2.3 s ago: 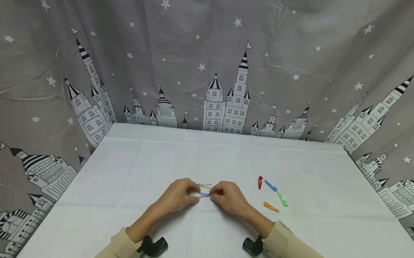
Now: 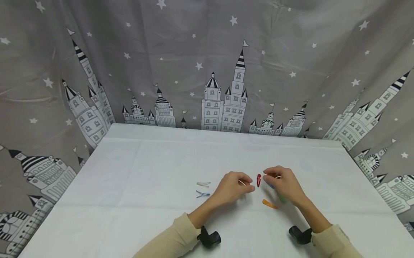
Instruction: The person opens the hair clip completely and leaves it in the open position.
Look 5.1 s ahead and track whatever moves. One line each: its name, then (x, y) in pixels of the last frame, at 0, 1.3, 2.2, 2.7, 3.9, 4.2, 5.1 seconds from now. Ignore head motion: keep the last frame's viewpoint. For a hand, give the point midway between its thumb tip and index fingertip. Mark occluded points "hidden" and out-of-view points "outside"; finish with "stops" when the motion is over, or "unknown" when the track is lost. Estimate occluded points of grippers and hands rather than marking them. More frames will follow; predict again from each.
red hair clip: (259, 180) (259, 180) (257, 183) (258, 184) (258, 184) (259, 184) (243, 198)
left hand: (245, 185) (249, 183) (247, 183) (248, 184) (247, 185) (248, 185) (232, 198)
right hand: (256, 174) (251, 177) (253, 183) (252, 185) (254, 185) (255, 184) (239, 200)

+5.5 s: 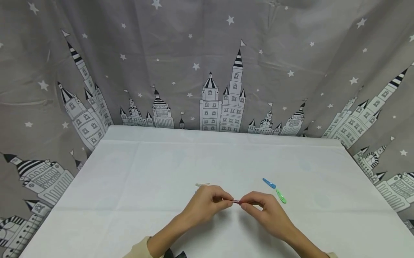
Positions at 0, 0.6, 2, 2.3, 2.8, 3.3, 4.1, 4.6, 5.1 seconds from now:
red hair clip: (236, 201) (233, 205) (233, 208) (232, 207) (230, 204) (226, 199) (222, 186) stops
left hand: (226, 203) (223, 206) (222, 209) (221, 209) (219, 207) (215, 200) (211, 186) stops
right hand: (231, 203) (228, 206) (226, 209) (225, 209) (224, 205) (222, 201) (219, 187) (219, 184) (218, 184)

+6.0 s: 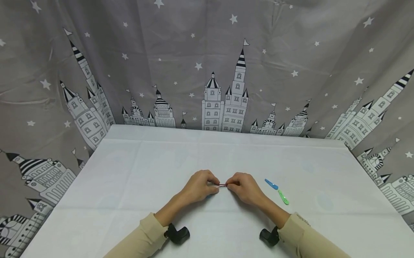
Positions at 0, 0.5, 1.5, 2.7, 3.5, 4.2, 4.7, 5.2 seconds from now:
left hand: (211, 186) (211, 186) (211, 186) (219, 183) (250, 197) (262, 200) (261, 203) (260, 204)
right hand: (219, 185) (219, 186) (217, 186) (227, 185) (264, 194) (271, 200) (269, 204) (268, 207)

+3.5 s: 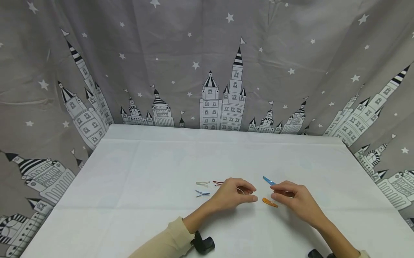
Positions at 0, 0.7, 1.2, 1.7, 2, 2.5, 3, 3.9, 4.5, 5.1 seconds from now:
orange hair clip: (270, 203) (270, 203) (270, 203) (269, 203) (269, 203) (270, 203) (271, 203) (269, 201) (250, 197) (237, 196)
left hand: (248, 194) (260, 198) (259, 200) (258, 202) (258, 202) (257, 202) (259, 203) (258, 202) (239, 197) (227, 197)
right hand: (262, 192) (269, 197) (267, 201) (265, 204) (266, 205) (266, 206) (266, 206) (263, 204) (244, 199) (231, 199)

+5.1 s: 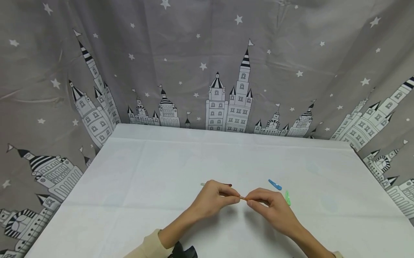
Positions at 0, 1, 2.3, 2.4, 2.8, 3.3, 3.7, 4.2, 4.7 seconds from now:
orange hair clip: (243, 199) (242, 208) (235, 198) (233, 197) (229, 193) (227, 193) (227, 193) (227, 195) (227, 196)
left hand: (232, 198) (231, 209) (222, 200) (220, 198) (216, 194) stops
right hand: (237, 201) (237, 209) (229, 199) (227, 198) (224, 194) stops

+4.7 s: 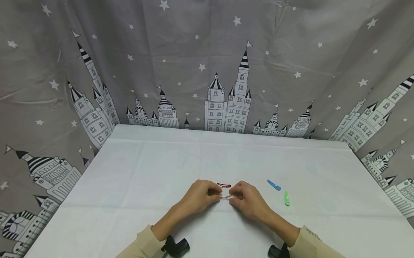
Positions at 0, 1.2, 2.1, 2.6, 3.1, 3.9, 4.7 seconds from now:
left hand: (213, 194) (221, 190) (258, 183) (261, 179) (262, 181) stops
right hand: (221, 197) (226, 193) (267, 185) (270, 185) (269, 186) stops

